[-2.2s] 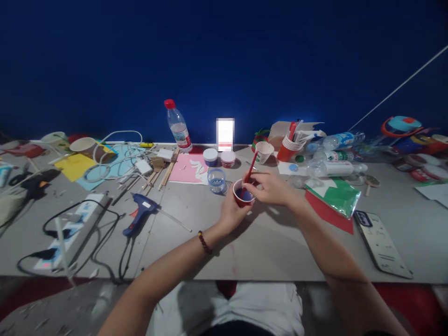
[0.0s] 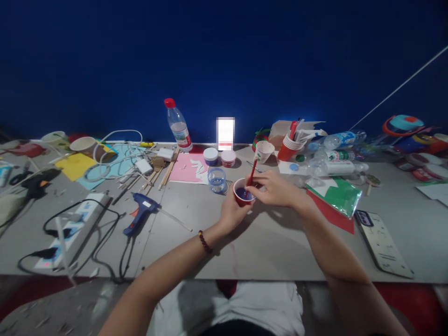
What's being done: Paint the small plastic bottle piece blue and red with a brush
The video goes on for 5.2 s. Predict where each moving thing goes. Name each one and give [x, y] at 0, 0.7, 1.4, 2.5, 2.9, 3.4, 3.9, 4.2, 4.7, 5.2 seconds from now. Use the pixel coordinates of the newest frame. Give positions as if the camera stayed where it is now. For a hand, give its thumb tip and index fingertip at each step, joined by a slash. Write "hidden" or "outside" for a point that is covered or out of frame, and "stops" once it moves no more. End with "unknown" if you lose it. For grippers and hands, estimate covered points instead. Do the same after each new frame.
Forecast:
long red paintbrush: [252, 174] [256, 169] [254, 169] [262, 170] [266, 172] [261, 164] [265, 166] [256, 170] [256, 168] [271, 162]
right hand: [248, 186]/[246, 190] [250, 179]/[246, 181] [250, 178]/[246, 182] [257, 176]/[252, 176] [261, 178]/[254, 179] [251, 171]/[251, 173] [254, 172]/[250, 173] [248, 178]/[245, 182] [247, 178]/[245, 184] [260, 168]/[263, 171]

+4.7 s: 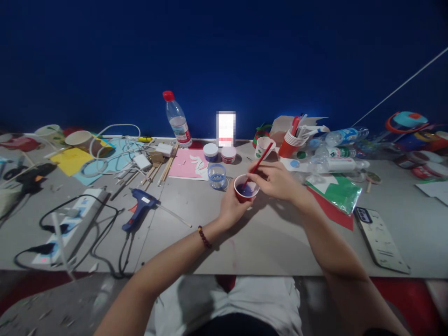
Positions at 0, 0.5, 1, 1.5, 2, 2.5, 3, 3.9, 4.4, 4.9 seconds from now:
long red paintbrush: [258, 163] [273, 157] [291, 163] [300, 171] [306, 170] [311, 169] [301, 170] [302, 170] stops
right hand: [248, 174]/[246, 180] [261, 164]/[264, 167] [281, 160]/[285, 163] [297, 165]/[299, 168] [303, 165]/[307, 167] [307, 163]/[311, 166] [300, 160]/[297, 170] [302, 161]/[299, 171] [303, 161]/[300, 171] [303, 161]/[302, 170]

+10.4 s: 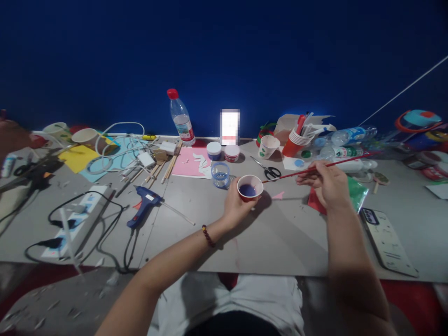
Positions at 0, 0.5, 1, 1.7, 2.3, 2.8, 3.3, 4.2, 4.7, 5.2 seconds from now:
long red paintbrush: [313, 169] [308, 173] [309, 171] [311, 172] [312, 172] [313, 172] [318, 168] [329, 161] [327, 159] [314, 158]
right hand: [313, 160]/[310, 168] [303, 164]/[305, 170] [304, 165]/[306, 171] [306, 166]/[307, 171] [307, 167]/[308, 171] [309, 167]/[310, 170] [315, 161]/[306, 170] [313, 160]/[304, 170] [315, 156]/[307, 165] [304, 157]/[296, 167]

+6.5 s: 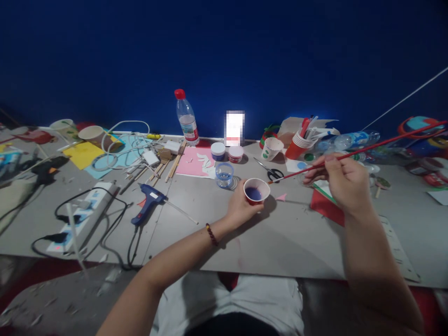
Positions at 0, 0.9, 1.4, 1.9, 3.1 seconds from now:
red paper cup: [256, 192] [257, 192] [257, 192] [256, 192] [263, 176]
long red paintbrush: [333, 160] [337, 166] [337, 168] [344, 170] [263, 157]
right hand: [326, 154]/[315, 165] [318, 165]/[310, 175] [320, 166]/[311, 176] [325, 167]/[318, 176] [265, 177]/[263, 161]

